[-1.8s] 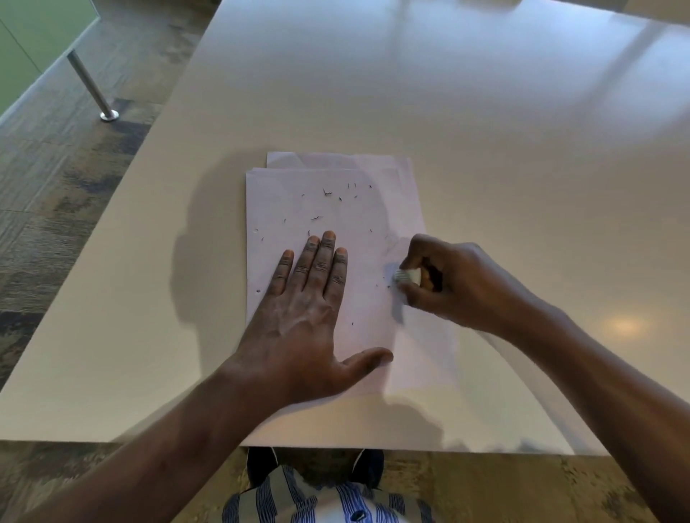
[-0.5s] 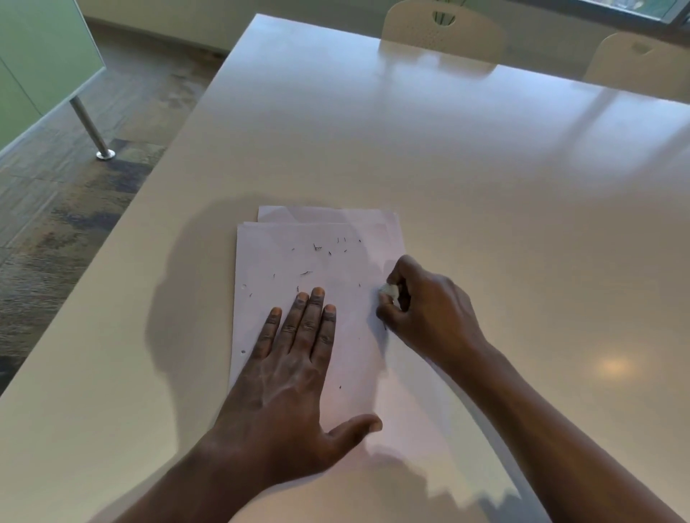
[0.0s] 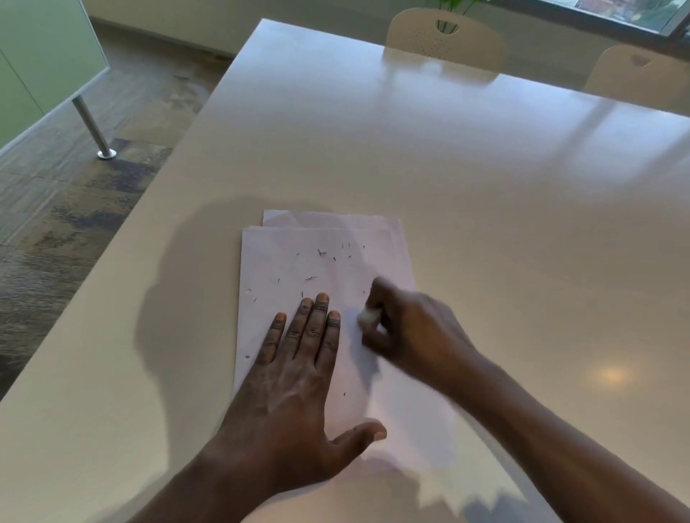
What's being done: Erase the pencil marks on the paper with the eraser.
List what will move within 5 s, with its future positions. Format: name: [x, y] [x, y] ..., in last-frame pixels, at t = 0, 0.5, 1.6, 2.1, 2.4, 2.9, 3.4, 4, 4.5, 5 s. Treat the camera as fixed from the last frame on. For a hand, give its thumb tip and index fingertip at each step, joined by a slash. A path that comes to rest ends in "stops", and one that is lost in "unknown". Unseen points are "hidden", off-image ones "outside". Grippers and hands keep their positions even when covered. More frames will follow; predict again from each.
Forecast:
small white eraser: [370, 317] [367, 328] [340, 354] [352, 371] [379, 322] [395, 342] [377, 340] [383, 287] [359, 317] [369, 356]
left hand: [379, 421]/[330, 315] [380, 420]/[331, 309] [362, 415]/[304, 312] [364, 421]/[302, 309] stops
right hand: [364, 321]/[373, 309] [356, 336]/[366, 321] [336, 366]/[344, 352] [348, 385]/[359, 364] [369, 326]/[380, 313] [391, 351]/[401, 338] [370, 348]/[383, 335] [377, 286]/[390, 278] [354, 320]/[364, 309] [361, 363]/[372, 346]

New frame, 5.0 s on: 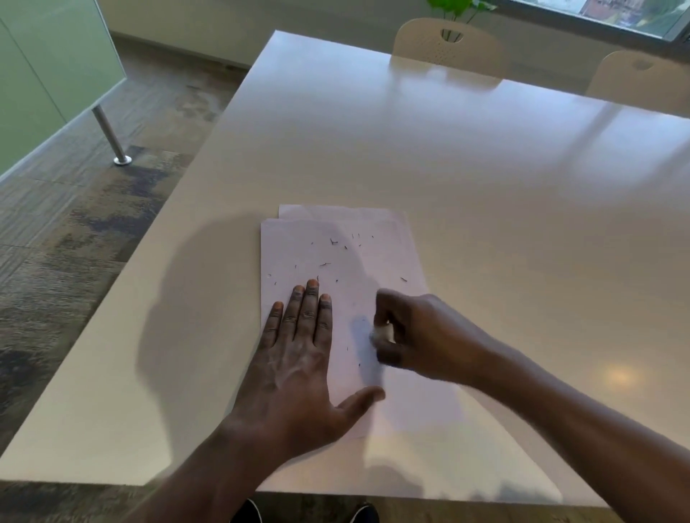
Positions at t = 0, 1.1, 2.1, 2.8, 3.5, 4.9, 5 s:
small white eraser: [382, 334] [382, 287] [346, 364] [335, 284] [391, 288] hidden hidden
left hand: [378, 387]/[320, 292] [377, 386]/[321, 289] [334, 411]/[280, 309] [332, 400]/[283, 319] [331, 402]/[283, 318] [332, 401]/[278, 309] [330, 407]/[276, 306]
right hand: [374, 340]/[384, 325] [376, 291]/[385, 283] [346, 371]/[341, 354] [338, 283]/[342, 280] [388, 290]/[398, 283] [364, 273]/[378, 287] [370, 282]/[365, 287]

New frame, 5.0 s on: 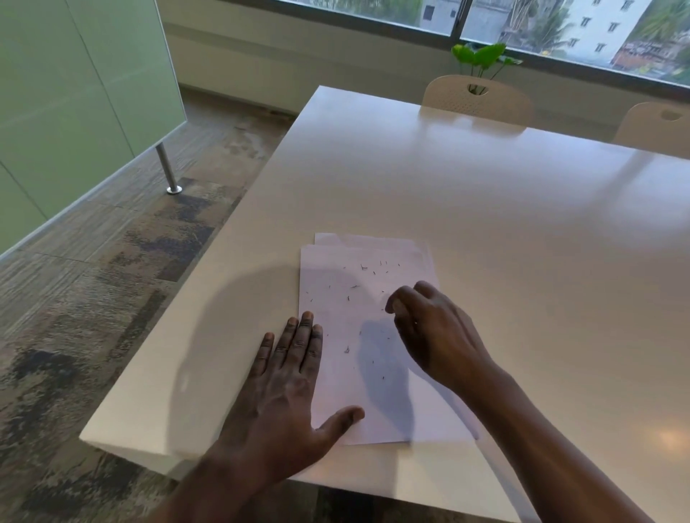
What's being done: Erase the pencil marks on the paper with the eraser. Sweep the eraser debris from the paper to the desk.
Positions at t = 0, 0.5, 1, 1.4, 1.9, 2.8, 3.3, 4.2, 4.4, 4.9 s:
small white eraser: hidden [505, 329] [507, 337] [509, 343] stops
dark eraser debris: [363, 281] [363, 281] [363, 281] [363, 281] [358, 286] [361, 303] [354, 319] [341, 306] [337, 304] [339, 311]
left hand: [356, 408]/[313, 318] [359, 418]/[314, 317] [372, 415]/[326, 307] [365, 404]/[326, 308] [365, 398]/[326, 323] [366, 398]/[326, 313] [364, 400]/[323, 309] [333, 403]/[295, 349] [331, 406]/[297, 344] [332, 407]/[297, 342]
right hand: [396, 302]/[391, 307] [481, 323]/[479, 329] [469, 322]/[478, 307] [377, 327]/[406, 278] [356, 294]/[375, 252] [383, 295]/[402, 256] [383, 327]/[415, 279] [339, 309]/[368, 264] [326, 317]/[341, 266] [315, 351]/[312, 296]

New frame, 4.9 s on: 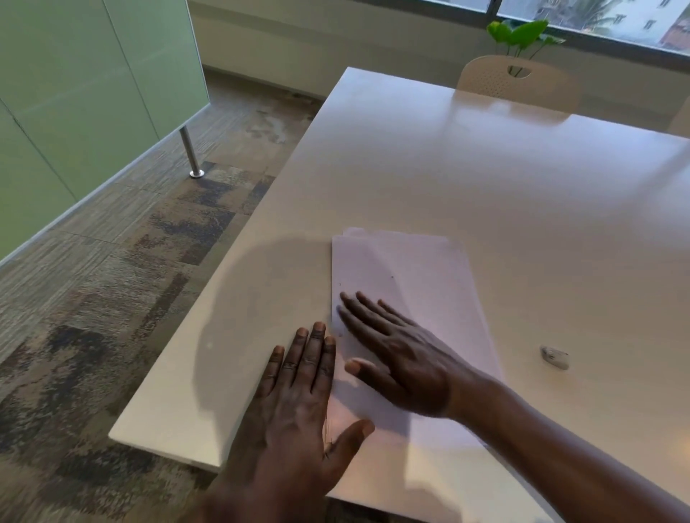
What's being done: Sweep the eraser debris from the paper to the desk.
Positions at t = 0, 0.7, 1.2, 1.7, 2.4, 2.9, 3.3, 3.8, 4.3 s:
dark eraser debris: [373, 316] [378, 328] [372, 327] hidden hidden hidden [333, 322] [318, 311] [303, 309]
left hand: [363, 417]/[327, 344] [362, 414]/[323, 346] [352, 420]/[320, 351] [359, 475]/[332, 396] [363, 477]/[330, 394] [364, 481]/[332, 394] [367, 478]/[334, 390] [367, 496]/[338, 391] [369, 487]/[334, 404]
right hand: [349, 359]/[344, 297] [400, 377]/[456, 323] [374, 380]/[428, 319] [311, 341]/[341, 291] [296, 311]/[331, 258] [256, 326]/[291, 268] [307, 399]/[367, 327] [285, 363]/[337, 300] [275, 365]/[313, 298]

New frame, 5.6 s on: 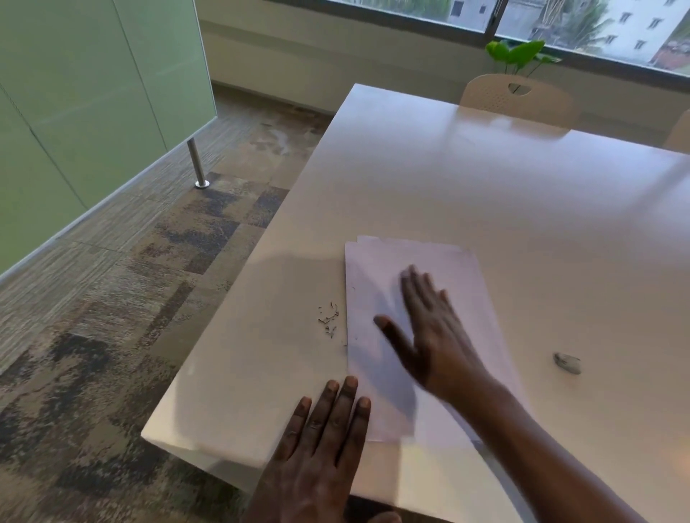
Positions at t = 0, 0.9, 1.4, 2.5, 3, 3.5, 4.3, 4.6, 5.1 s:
stack of white paper sheets: [424, 329] [443, 319] [444, 320] [467, 325] stops
dark eraser debris: [329, 319] [329, 319] [329, 319] [325, 315] [303, 323] [280, 331] [263, 327] stops
left hand: [397, 495]/[355, 398] [412, 477]/[371, 380] [412, 490]/[364, 400] [247, 373]/[237, 318] [230, 358]/[232, 315] [226, 356]/[228, 314] stops
right hand: [380, 319]/[404, 272] [411, 341]/[448, 299] [420, 339]/[471, 309] [281, 361]/[339, 304] [256, 336]/[308, 284] [276, 348]/[340, 295] [226, 357]/[288, 306] [255, 385]/[320, 318] [252, 350]/[309, 294]

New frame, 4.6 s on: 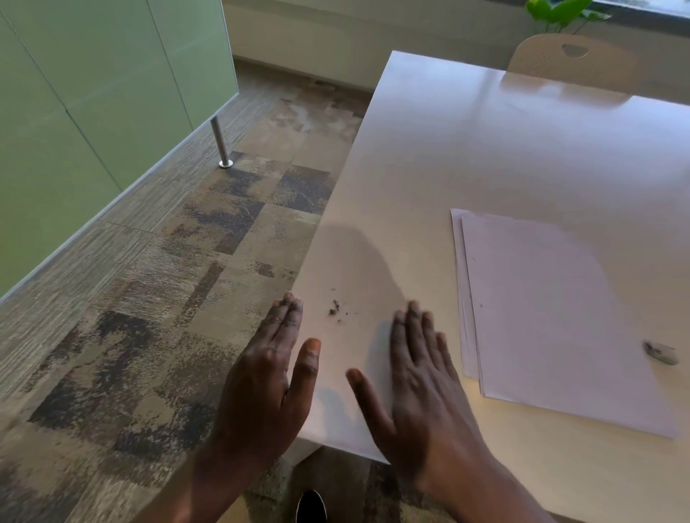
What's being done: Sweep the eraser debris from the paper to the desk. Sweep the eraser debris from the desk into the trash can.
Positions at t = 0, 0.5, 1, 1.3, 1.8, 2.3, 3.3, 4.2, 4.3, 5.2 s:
left hand: [314, 340]/[300, 299] [316, 343]/[302, 300] [319, 342]/[303, 301] [318, 340]/[303, 303] [319, 342]/[301, 304] [325, 347]/[301, 303] [303, 341]/[291, 280] [149, 282]/[166, 261] [165, 292]/[174, 275] [225, 371]/[222, 372]
right hand: [353, 372]/[404, 303] [341, 336]/[390, 278] [331, 324]/[368, 266] [338, 396]/[351, 336] [342, 334]/[380, 283] [340, 309]/[367, 265] [300, 299]/[340, 251] [185, 291]/[226, 282] [211, 300]/[243, 297] [272, 371]/[288, 375]

